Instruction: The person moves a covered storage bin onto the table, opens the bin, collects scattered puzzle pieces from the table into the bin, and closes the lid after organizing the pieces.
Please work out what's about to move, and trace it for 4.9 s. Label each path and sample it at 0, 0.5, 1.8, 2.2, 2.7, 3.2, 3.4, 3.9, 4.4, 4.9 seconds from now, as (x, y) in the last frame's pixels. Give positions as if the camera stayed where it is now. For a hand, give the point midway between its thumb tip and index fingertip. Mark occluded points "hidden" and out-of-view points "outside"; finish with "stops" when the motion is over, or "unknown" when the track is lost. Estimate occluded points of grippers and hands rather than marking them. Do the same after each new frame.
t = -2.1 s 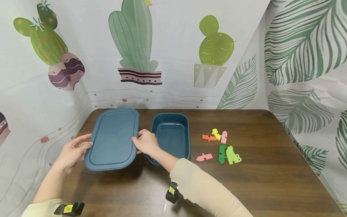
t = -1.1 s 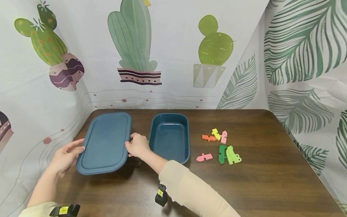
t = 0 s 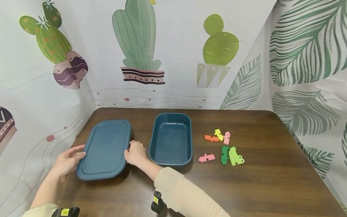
teal bin lid: (106, 149) (107, 151) (111, 154) (112, 155) (112, 155) stops
left hand: (86, 150) (88, 152) (93, 154) (93, 155) (92, 156) (93, 158) (93, 158) (93, 159) (93, 159) (91, 155)
right hand: (129, 147) (130, 149) (134, 154) (133, 153) (133, 155) (133, 155) (133, 156) (133, 155) (132, 154) (129, 154)

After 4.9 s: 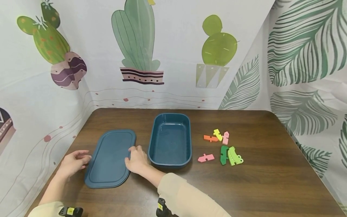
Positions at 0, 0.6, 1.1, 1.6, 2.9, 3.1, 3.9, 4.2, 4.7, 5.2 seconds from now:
left hand: (90, 155) (90, 150) (94, 146) (100, 142) (119, 135) (124, 135) (139, 136) (143, 135) (148, 135) (151, 134)
right hand: (128, 155) (123, 156) (125, 156) (127, 153) (150, 146) (153, 147) (169, 149) (176, 148) (184, 147) (189, 146)

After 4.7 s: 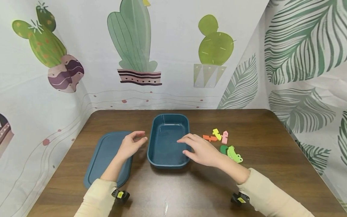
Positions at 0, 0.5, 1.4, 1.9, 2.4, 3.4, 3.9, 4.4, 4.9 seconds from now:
right hand: (182, 148) (187, 146) (195, 146) (198, 150) (199, 158) (201, 161) stops

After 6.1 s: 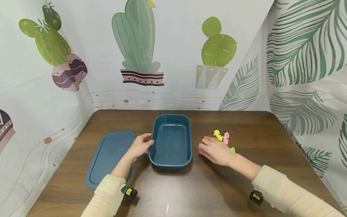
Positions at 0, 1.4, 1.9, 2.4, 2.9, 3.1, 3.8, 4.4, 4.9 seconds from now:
pink puzzle piece: (202, 151) (196, 135) (190, 133) (185, 135) (181, 136) (178, 137) (174, 142) (170, 145) (169, 147)
right hand: (203, 154) (197, 136) (192, 135) (186, 137) (182, 137) (179, 138) (174, 142) (170, 146) (170, 149)

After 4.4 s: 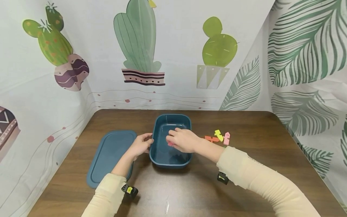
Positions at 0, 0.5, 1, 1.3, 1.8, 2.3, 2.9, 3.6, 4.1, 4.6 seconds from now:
pink puzzle piece: (171, 144) (169, 147) (169, 148) (169, 149) (169, 149) (173, 153) stops
right hand: (171, 145) (170, 148) (170, 149) (170, 150) (169, 150) (166, 149) (169, 146) (174, 139) (179, 136) (187, 135)

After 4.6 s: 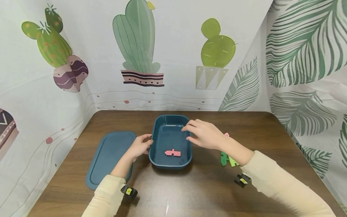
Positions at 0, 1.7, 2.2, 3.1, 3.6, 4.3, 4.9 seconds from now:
right hand: (186, 136) (205, 143) (206, 141) stops

